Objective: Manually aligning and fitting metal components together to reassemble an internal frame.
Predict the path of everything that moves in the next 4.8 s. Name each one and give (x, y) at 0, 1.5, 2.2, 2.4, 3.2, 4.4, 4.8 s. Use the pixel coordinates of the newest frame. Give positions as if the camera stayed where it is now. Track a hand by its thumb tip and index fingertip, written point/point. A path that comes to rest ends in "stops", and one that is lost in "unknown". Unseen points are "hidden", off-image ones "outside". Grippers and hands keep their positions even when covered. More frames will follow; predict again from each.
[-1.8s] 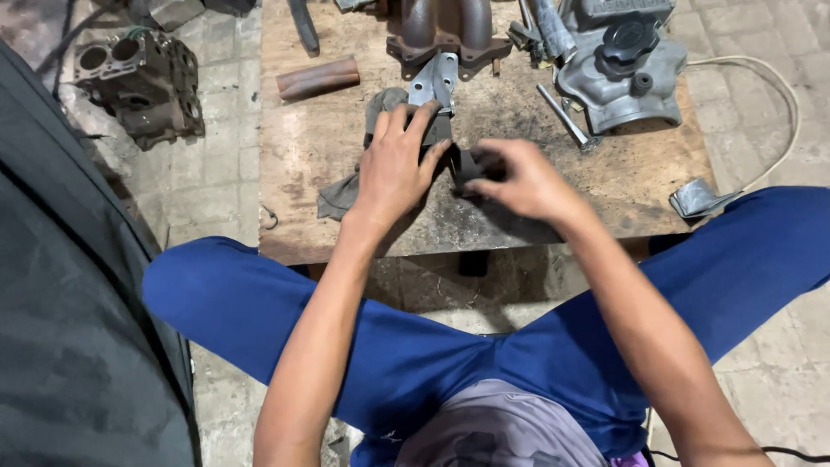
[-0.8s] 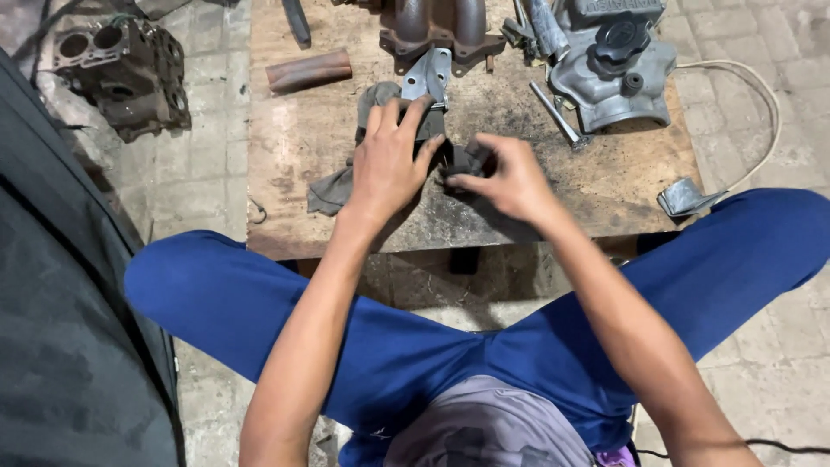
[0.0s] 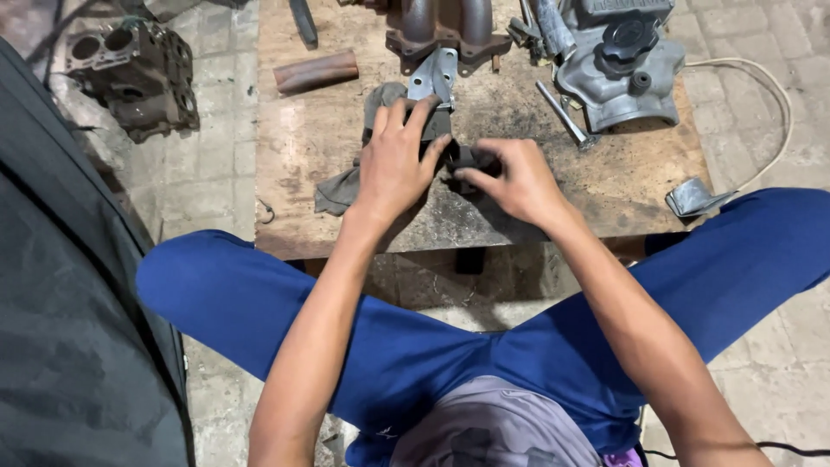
dark folded piece of sandpaper: (469, 162) (482, 160) (493, 156) (474, 157) (465, 159) (478, 163) (474, 163)
right hand: (462, 178)/(467, 168) (467, 179)/(478, 157) (474, 177)/(485, 165) (453, 177)/(475, 169) (448, 176)/(464, 155) (463, 177)/(478, 174) (459, 168)/(482, 171)

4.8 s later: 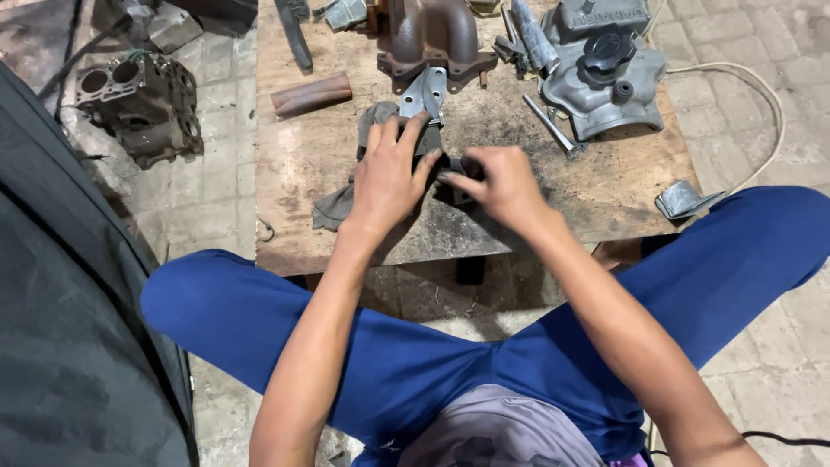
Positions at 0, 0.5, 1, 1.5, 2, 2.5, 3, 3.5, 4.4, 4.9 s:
dark folded piece of sandpaper: (462, 171) (463, 172) (488, 147) (462, 160) (471, 154) (476, 162) (480, 169) (477, 173) stops
right hand: (448, 177)/(470, 179) (448, 174)/(459, 179) (472, 166)/(469, 142) (456, 172)/(453, 163) (456, 163)/(452, 159) (471, 173)/(460, 165) (470, 190)/(468, 171) (467, 194)/(473, 182) (451, 198)/(464, 179) (454, 192)/(464, 181)

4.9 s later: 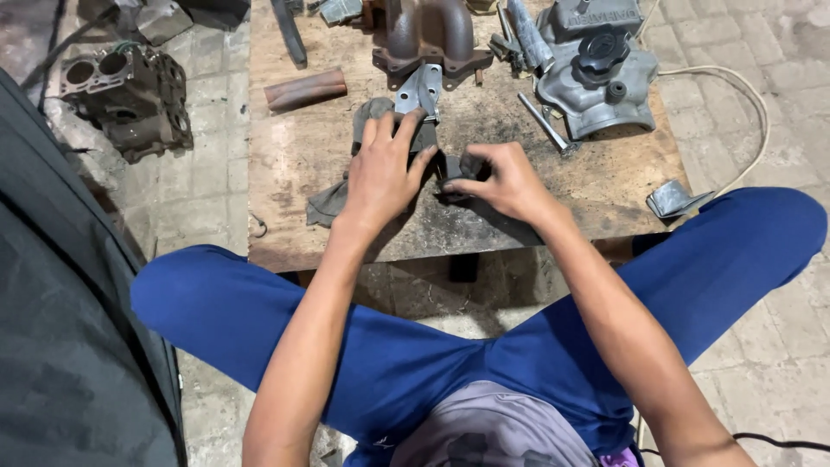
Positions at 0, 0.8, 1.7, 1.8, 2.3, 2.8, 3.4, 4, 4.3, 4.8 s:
dark folded piece of sandpaper: (469, 169) (460, 168) (454, 162) (463, 162) (513, 132) (485, 177) (472, 178) (479, 174) (495, 174) (477, 181)
left hand: (431, 150)/(420, 114) (432, 149)/(420, 115) (435, 150)/(423, 112) (434, 150)/(423, 115) (427, 167)/(416, 116) (424, 163)/(417, 115) (419, 150)/(407, 114) stops
right hand: (452, 189)/(462, 178) (438, 188)/(464, 176) (439, 171)/(464, 179) (458, 167)/(466, 176) (506, 139)/(500, 120) (477, 197)/(471, 178) (461, 187)/(459, 177) (467, 184)/(457, 166) (483, 181)/(481, 163) (465, 185)/(459, 168)

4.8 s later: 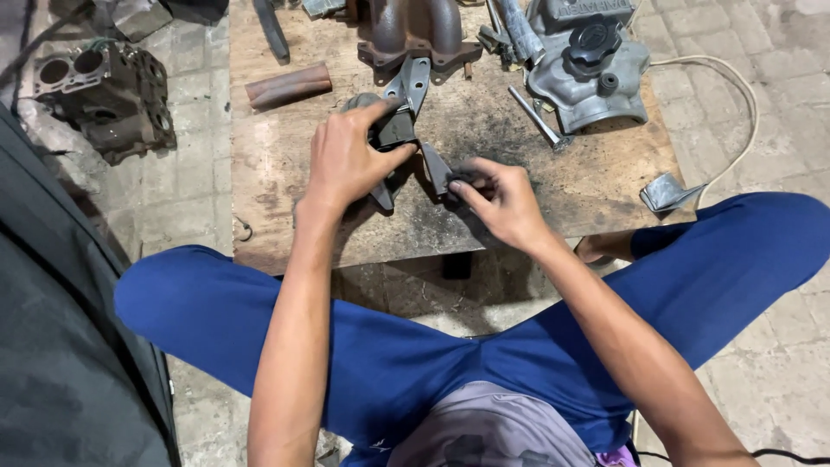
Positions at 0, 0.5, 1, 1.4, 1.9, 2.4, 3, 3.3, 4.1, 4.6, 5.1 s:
dark folded piece of sandpaper: (467, 180) (468, 180) (465, 181) (460, 180) (458, 175) (460, 181) (461, 181) (491, 136) (463, 180) stops
right hand: (455, 185)/(449, 168) (452, 190)/(445, 173) (453, 189)/(453, 179) (449, 188)/(452, 188) (449, 184)/(446, 187) (452, 202)/(445, 189) (452, 187)/(444, 184) (484, 140)/(477, 131) (452, 197)/(456, 189) (457, 201)/(461, 191) (458, 202)/(459, 193)

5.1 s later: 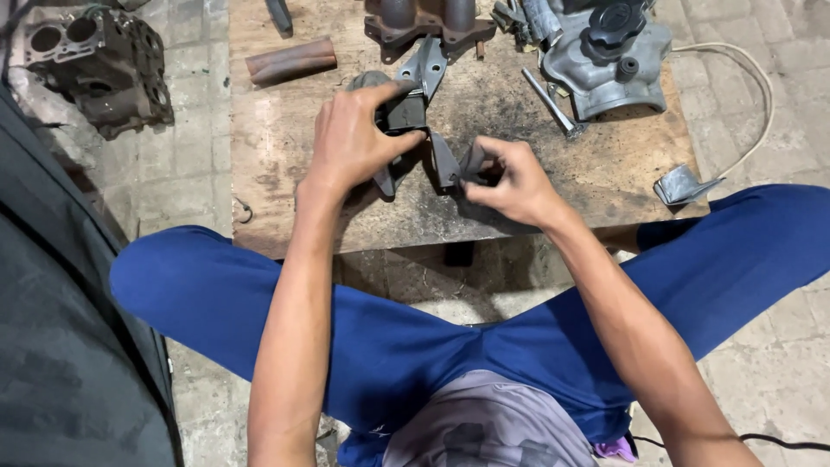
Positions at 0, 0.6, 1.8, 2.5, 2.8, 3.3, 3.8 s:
dark folded piece of sandpaper: (476, 162) (475, 169) (477, 165) (464, 162) (471, 167) (469, 171) (505, 144)
right hand: (466, 189)/(468, 179) (462, 201)/(459, 182) (467, 186)/(475, 178) (457, 188)/(455, 147) (466, 187)/(454, 164) (458, 193)/(460, 181) (493, 161)/(499, 133)

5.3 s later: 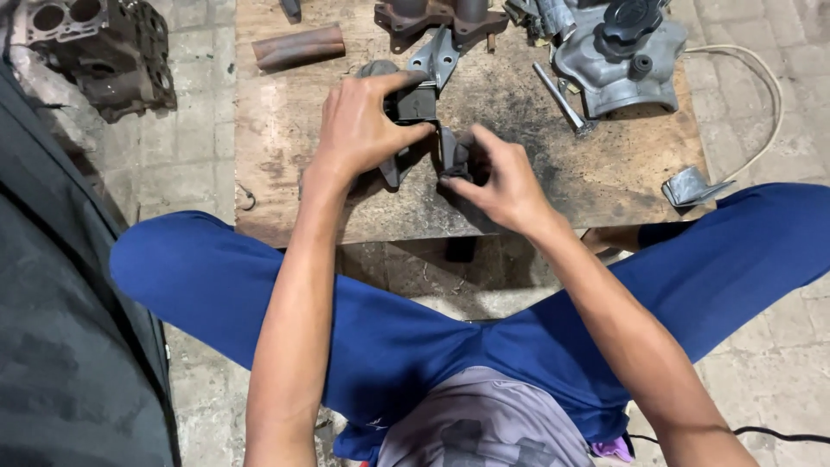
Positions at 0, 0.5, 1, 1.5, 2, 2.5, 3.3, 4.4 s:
dark folded piece of sandpaper: (464, 158) (470, 156) (473, 157) (462, 160) (466, 160) (470, 162) (490, 159) (470, 164)
right hand: (450, 185)/(454, 150) (460, 177)/(455, 148) (466, 185)/(456, 144) (447, 185)/(451, 156) (464, 186)/(448, 143) (463, 184)/(451, 144) (496, 168)/(475, 130) (450, 186)/(456, 144)

